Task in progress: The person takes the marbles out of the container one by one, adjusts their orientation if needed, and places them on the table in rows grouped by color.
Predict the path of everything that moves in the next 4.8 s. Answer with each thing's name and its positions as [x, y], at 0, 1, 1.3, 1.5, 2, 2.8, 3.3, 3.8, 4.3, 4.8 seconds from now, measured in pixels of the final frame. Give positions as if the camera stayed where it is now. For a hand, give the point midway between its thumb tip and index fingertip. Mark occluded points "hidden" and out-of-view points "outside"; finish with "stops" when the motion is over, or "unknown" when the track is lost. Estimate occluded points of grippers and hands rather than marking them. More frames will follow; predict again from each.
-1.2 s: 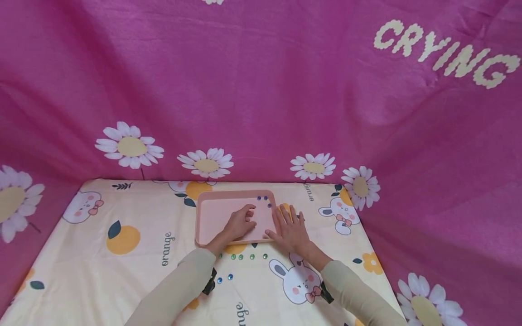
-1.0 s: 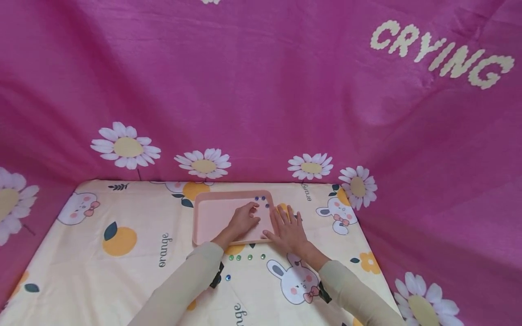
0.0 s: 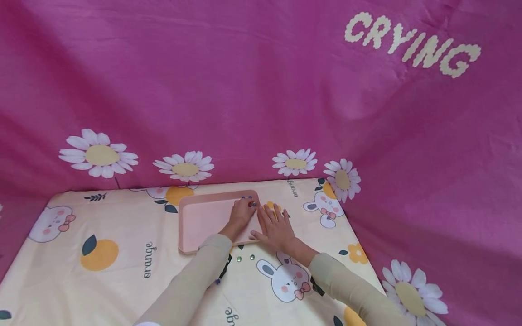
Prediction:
blue glass marble: [254, 205] [244, 215] [240, 226] [237, 239] [231, 264] [232, 270] stops
left hand: [258, 202] [250, 211] [245, 224] [241, 235] [239, 260] [238, 267] [238, 268] [244, 243] [241, 214] [246, 205]

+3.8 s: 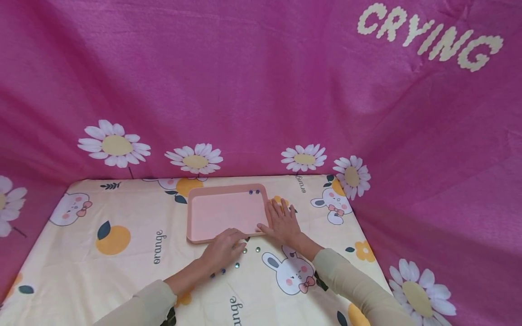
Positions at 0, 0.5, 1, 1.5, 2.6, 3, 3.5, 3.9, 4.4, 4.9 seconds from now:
blue glass marble: [250, 192] [250, 192] [250, 192] [250, 192] [253, 191] [252, 194] [253, 213] [255, 245] [253, 259] [252, 260]
left hand: [251, 236] [248, 207] [253, 199] [256, 194] [258, 192] [258, 193] [261, 211] [260, 241] [258, 254] [259, 256]

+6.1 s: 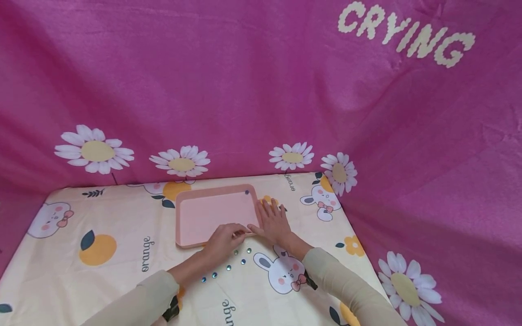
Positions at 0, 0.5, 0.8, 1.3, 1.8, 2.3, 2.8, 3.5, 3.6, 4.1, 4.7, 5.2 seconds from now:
blue glass marble: [246, 192] [246, 192] [246, 192] [246, 192] [246, 192] [246, 192] [247, 191] [248, 191] [248, 190] [250, 202] [251, 244] [253, 258]
left hand: [252, 230] [250, 203] [251, 198] [250, 194] [251, 191] [253, 191] [253, 191] [255, 193] [255, 193] [257, 200] [258, 241] [259, 252]

